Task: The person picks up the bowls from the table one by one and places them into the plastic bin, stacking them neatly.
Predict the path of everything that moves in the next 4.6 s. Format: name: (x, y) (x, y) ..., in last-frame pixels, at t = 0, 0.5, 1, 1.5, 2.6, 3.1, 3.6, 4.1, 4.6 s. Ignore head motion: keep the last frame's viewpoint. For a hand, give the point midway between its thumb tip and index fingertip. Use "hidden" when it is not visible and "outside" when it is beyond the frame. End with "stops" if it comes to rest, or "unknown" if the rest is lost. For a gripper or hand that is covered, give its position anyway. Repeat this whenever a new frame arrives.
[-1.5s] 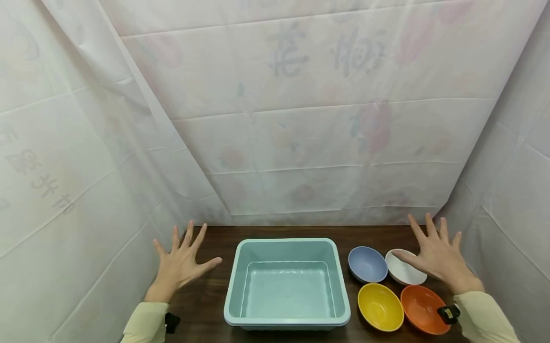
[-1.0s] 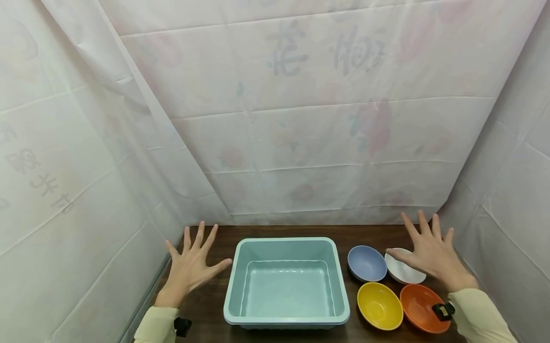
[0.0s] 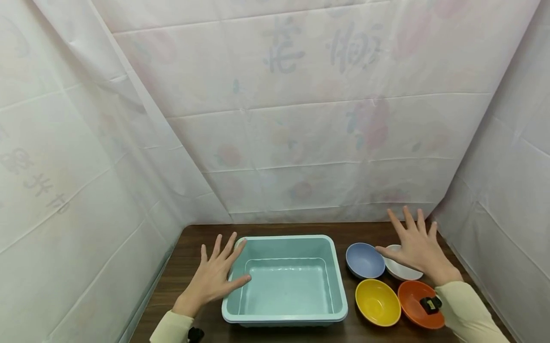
left hand: (239, 259) (246, 264) stops

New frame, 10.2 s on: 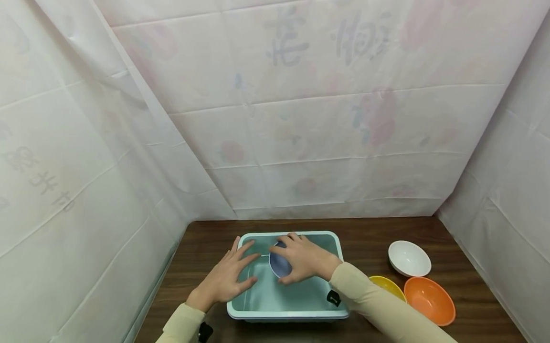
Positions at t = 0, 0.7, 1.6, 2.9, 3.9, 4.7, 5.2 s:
blue bowl: (289, 260) (284, 270) (280, 275) stops
right hand: (266, 267) (261, 277) (256, 283) (255, 285) (256, 283) (261, 266) (271, 253)

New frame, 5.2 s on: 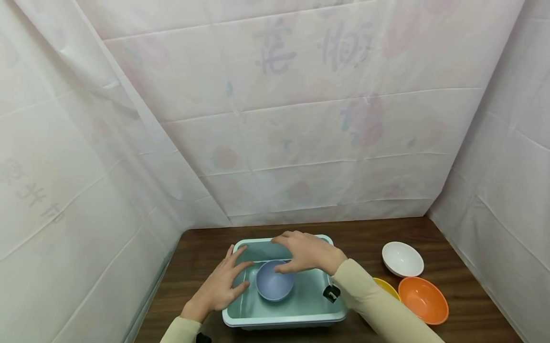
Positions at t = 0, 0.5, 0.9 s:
right hand: (265, 257) (285, 247) (309, 248)

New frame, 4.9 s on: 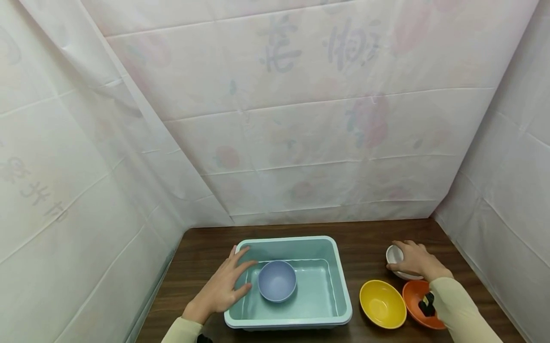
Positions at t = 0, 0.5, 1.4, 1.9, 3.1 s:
white bowl: (407, 262) (407, 262) (401, 250) (393, 244) (371, 236)
right hand: (385, 256) (386, 255) (379, 246) (370, 240) (346, 231)

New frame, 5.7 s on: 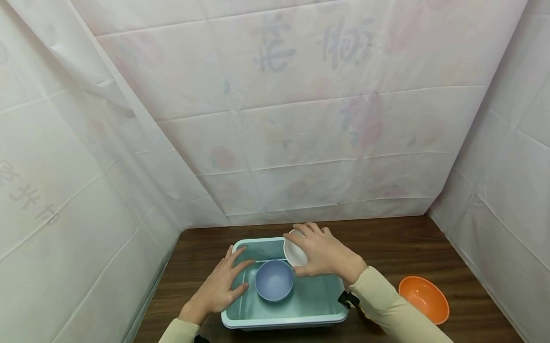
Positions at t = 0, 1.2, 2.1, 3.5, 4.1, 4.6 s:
white bowl: (305, 250) (295, 260) (289, 265) (282, 272) (278, 278) (278, 280)
right hand: (281, 254) (272, 266) (266, 271) (259, 281) (254, 288) (258, 290)

